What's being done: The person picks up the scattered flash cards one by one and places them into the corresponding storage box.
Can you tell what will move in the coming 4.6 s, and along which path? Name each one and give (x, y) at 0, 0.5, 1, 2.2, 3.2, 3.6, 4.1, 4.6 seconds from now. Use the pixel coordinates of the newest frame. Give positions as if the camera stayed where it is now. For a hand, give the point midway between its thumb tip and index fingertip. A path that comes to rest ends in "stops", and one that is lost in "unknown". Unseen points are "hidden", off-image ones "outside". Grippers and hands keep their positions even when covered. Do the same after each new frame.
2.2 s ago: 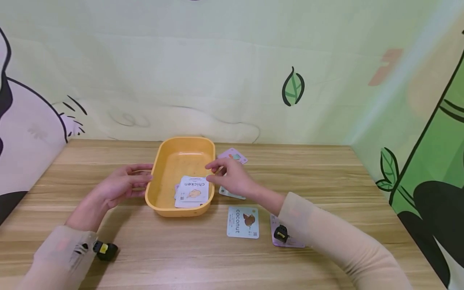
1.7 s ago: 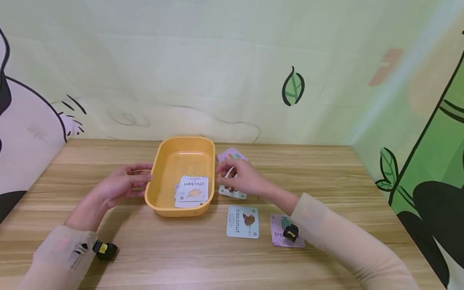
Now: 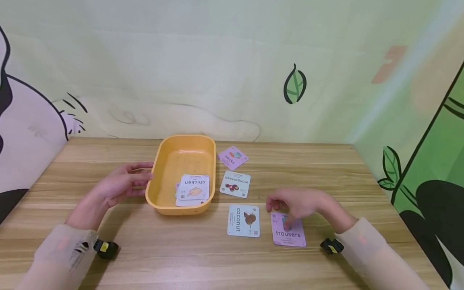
purple trousers flash card: (289, 230) (288, 229) (285, 226) (283, 219) (270, 208) (260, 192) (241, 175) (219, 168)
right hand: (271, 215) (272, 216) (272, 213) (270, 201) (268, 190) (263, 179) (249, 165) (229, 159)

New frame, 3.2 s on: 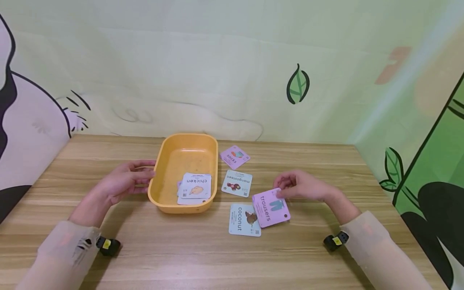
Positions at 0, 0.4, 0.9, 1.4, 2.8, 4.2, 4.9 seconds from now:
purple trousers flash card: (271, 208) (262, 192) (243, 175) (221, 167) (197, 180) stops
right hand: (270, 190) (264, 178) (251, 165) (231, 159) (210, 164) (246, 203) (249, 212)

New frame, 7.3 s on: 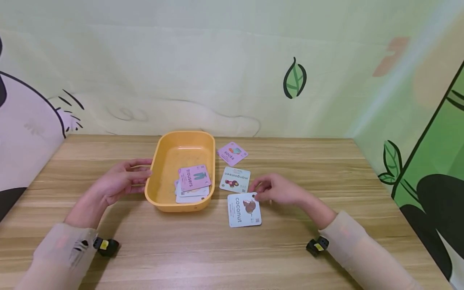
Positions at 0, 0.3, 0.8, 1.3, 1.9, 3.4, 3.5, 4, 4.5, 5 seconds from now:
light blue coconut flash card: (244, 209) (245, 206) (247, 197) (236, 181) (218, 162) (190, 177) stops
right hand: (249, 192) (249, 189) (251, 181) (245, 168) (230, 154) (210, 156) (212, 156) (227, 167) (239, 173) (242, 178)

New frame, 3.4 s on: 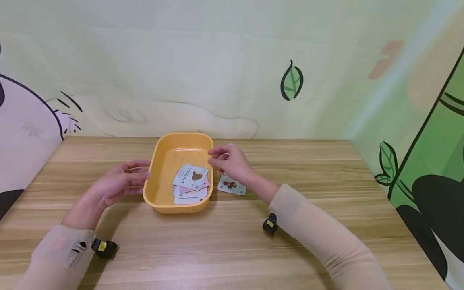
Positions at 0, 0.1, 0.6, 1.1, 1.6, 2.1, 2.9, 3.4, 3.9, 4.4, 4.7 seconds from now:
light blue mangosteen flash card: (232, 184) (232, 184) (232, 184) (233, 182) (233, 183) (234, 185) (233, 178) (235, 157) (227, 154) (214, 162) (208, 167)
right hand: (209, 157) (211, 158) (225, 168) (238, 174) (240, 179) (242, 176) (242, 166) (246, 152) (239, 149) (227, 153) (220, 157)

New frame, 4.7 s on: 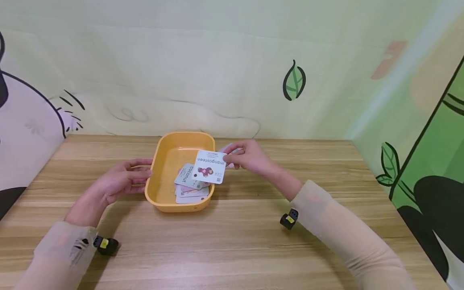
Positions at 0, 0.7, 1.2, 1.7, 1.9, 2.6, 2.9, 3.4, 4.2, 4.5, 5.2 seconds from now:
light blue mangosteen flash card: (210, 167) (193, 180) (191, 187) (192, 191) stops
right hand: (222, 157) (206, 167) (202, 174) (203, 173) (206, 167) (231, 153) (237, 154) (236, 160) (238, 161) (239, 161) (240, 156)

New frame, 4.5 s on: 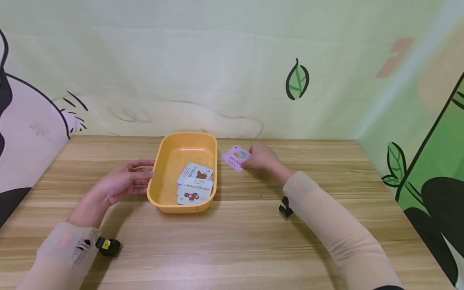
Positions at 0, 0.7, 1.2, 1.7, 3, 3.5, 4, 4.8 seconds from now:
purple socks flash card: (236, 158) (236, 159) (237, 159) (241, 155) (229, 157) (211, 169) (202, 174) (198, 186)
right hand: (242, 161) (242, 156) (243, 153) (247, 148) (238, 150) (221, 160) (212, 164) (208, 167)

